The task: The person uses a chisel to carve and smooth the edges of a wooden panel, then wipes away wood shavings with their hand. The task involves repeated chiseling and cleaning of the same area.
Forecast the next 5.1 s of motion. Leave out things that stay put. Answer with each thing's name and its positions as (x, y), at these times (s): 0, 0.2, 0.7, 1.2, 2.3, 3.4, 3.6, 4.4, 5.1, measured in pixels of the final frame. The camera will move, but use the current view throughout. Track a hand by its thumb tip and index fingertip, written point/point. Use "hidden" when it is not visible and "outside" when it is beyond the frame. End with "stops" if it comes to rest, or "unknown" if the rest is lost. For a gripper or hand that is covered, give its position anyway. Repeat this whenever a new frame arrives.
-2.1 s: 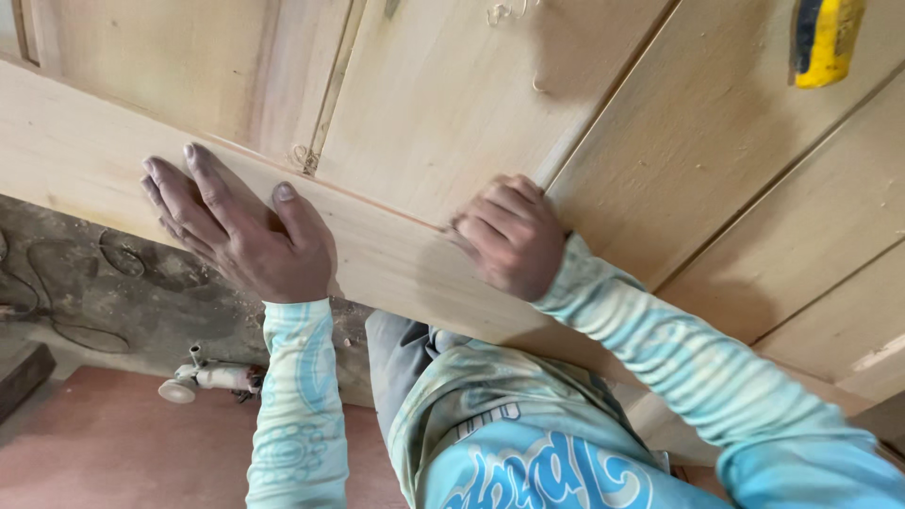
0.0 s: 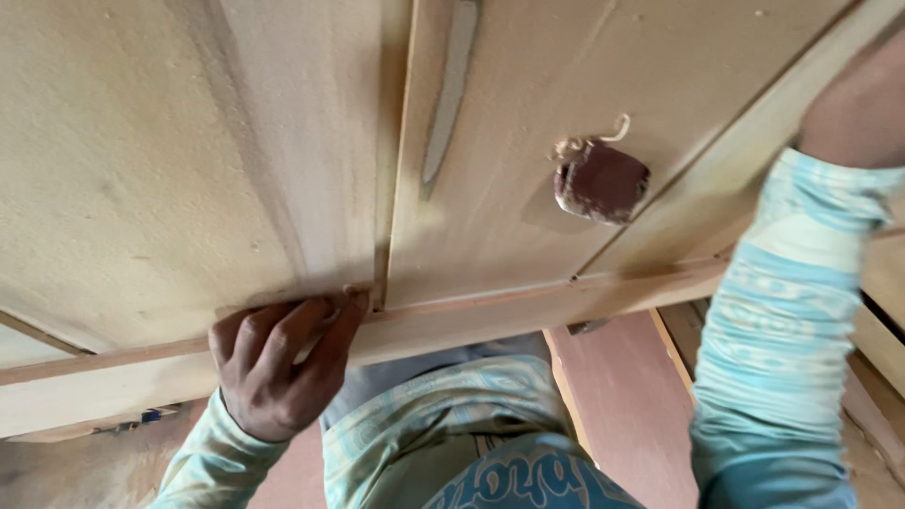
chisel with yellow and black handle: hidden hidden outside hidden (415, 318) (393, 321) (384, 323) (367, 327) (354, 325)
left hand: (341, 318)/(357, 297) (352, 306)/(371, 282) (344, 264)/(349, 244) (422, 378)/(405, 354) (426, 346)/(414, 307) (403, 349)/(394, 323) (394, 350)/(382, 325) (375, 353)/(363, 323) (368, 357)/(357, 327)
right hand: outside/(889, 6) outside/(878, 1) outside (698, 22)/outside (483, 305)/(479, 278) (461, 310)/(458, 284) (454, 311)/(451, 285) (437, 312)/(433, 284) (424, 312)/(422, 285)

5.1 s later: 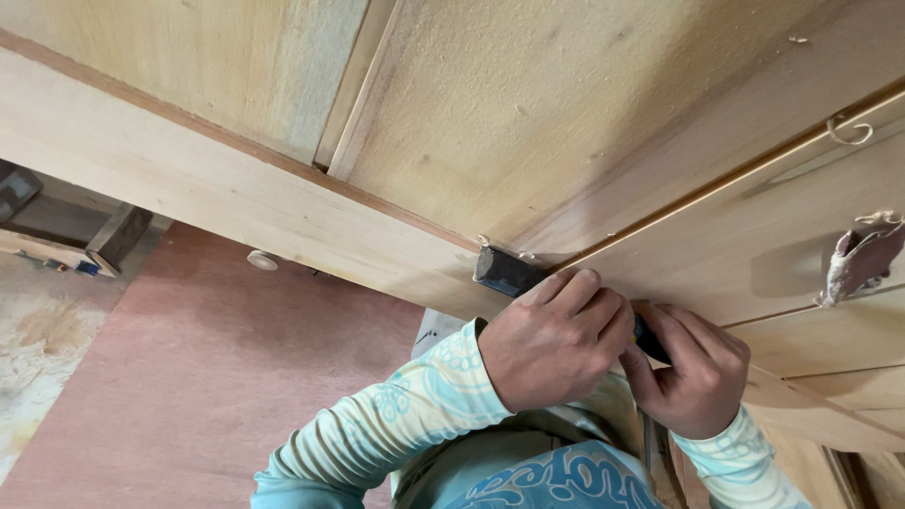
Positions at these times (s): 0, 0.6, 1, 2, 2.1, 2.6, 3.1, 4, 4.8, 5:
chisel with yellow and black handle: (584, 310) (578, 308) (550, 298) (436, 273) (420, 269) (574, 314) (620, 327) (593, 315) (533, 296) (488, 286)
left hand: (604, 346)/(608, 314) (601, 343)/(602, 311) (572, 334)/(572, 310) (459, 306)/(456, 280) (447, 302)/(444, 276) (597, 345)/(596, 322) (642, 355)/(640, 331) (616, 345)/(611, 321) (552, 327)/(552, 297) (509, 316)/(507, 287)
right hand: (625, 329)/(643, 306) (616, 329)/(635, 303) (590, 322)/(607, 295) (491, 301)/(508, 262) (480, 299)/(498, 259) (621, 332)/(636, 304) (665, 341)/(679, 321) (637, 332)/(652, 306) (581, 315)/(596, 289) (539, 308)/(555, 273)

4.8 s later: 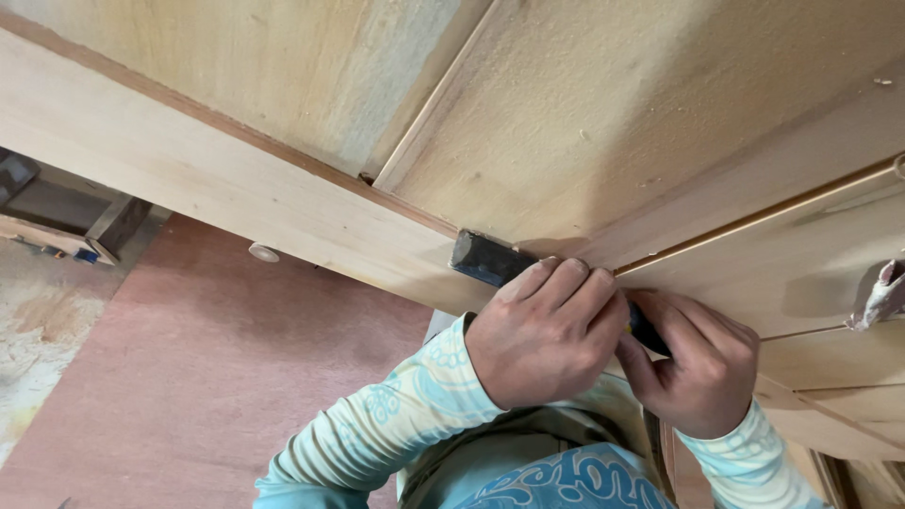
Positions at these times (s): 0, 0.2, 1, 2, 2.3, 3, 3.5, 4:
chisel with yellow and black handle: (574, 301) (531, 290) (658, 340) (614, 319) (562, 304) (637, 333) (677, 339) (677, 335)
left hand: (599, 335)/(600, 305) (558, 323)/(557, 293) (687, 372)/(691, 345) (644, 353)/(647, 320) (589, 337)/(589, 306) (665, 370)/(667, 338) (704, 373)/(709, 341) (701, 365)/(707, 335)
right hand: (619, 322)/(637, 295) (579, 313)/(598, 279) (695, 357)/(712, 334) (654, 344)/(674, 319) (607, 330)/(625, 304) (671, 354)/(692, 331) (706, 361)/(730, 338) (706, 354)/(731, 329)

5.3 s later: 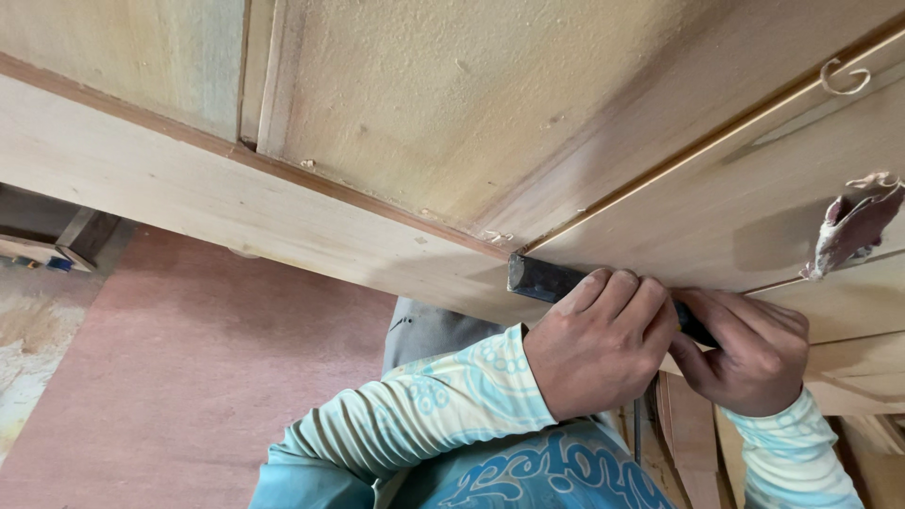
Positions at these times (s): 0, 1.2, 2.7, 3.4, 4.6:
chisel with yellow and black handle: (626, 304) (627, 301) (621, 292) (661, 341) outside
folded reddish-brown sandpaper: (855, 229) (855, 229) (855, 229) (855, 229) (816, 361)
left hand: (647, 337)/(653, 298) (646, 338)/(654, 295) (638, 331)/(647, 288) (611, 421)/(640, 413) (315, 320)/(189, 315)
right hand: (665, 319)/(684, 288) (665, 316)/(684, 284) (650, 311)/(671, 280) (634, 349)/(662, 314) (796, 374)/(828, 362)

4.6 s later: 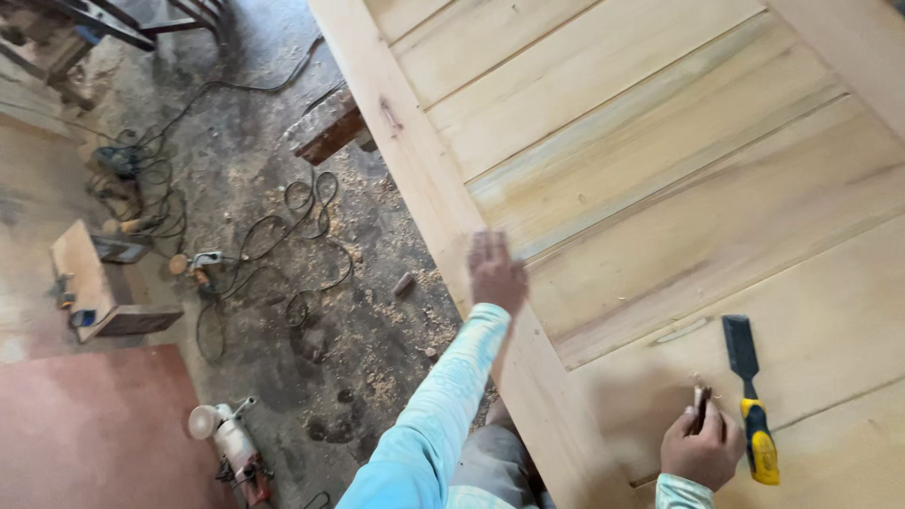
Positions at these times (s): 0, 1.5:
left hand: (521, 264)/(501, 232) (513, 259)/(472, 235)
right hand: (692, 410)/(704, 404) (567, 349)/(569, 349)

